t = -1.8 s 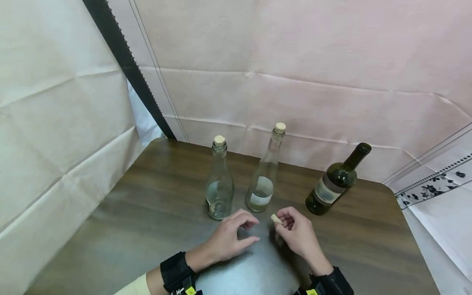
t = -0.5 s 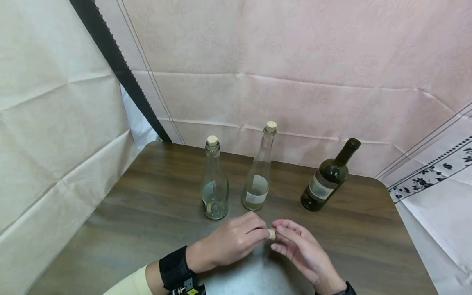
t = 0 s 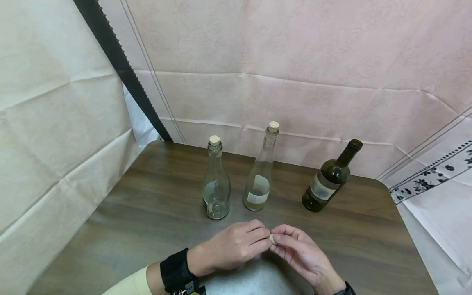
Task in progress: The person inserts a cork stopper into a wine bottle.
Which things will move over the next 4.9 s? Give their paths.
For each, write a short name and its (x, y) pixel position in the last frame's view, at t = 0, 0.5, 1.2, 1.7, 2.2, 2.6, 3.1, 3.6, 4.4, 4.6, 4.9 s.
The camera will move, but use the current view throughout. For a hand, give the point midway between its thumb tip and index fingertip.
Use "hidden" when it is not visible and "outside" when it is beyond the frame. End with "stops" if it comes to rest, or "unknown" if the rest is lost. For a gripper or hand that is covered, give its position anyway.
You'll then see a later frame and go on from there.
beige cork stopper: (271, 239) (287, 244) (300, 255) (301, 257) (301, 255) (303, 253) (313, 255) (313, 256) (311, 256) (310, 254) (306, 234)
dark green wine bottle: (329, 179) (329, 179) (329, 179) (332, 181) (331, 181) (322, 186) (298, 211) (277, 233) (268, 234) stops
left hand: (267, 242) (286, 237) (338, 163) (346, 154) (347, 155) (338, 161) (313, 184) (290, 208) (279, 213) stops
right hand: (273, 236) (288, 239) (304, 253) (305, 255) (305, 253) (307, 252) (318, 254) (318, 255) (316, 256) (314, 252) (310, 232)

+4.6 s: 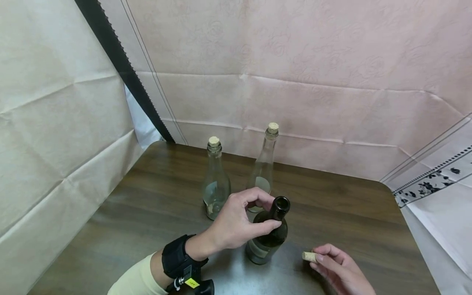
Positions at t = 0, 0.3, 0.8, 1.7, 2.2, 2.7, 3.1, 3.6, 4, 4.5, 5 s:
beige cork stopper: (310, 256) (306, 236) (299, 199) (283, 194) (282, 195) stops
right hand: (314, 255) (309, 234) (302, 199) (285, 192) (283, 194) (280, 198) (278, 199) (277, 199) (283, 192) (283, 196) (286, 197)

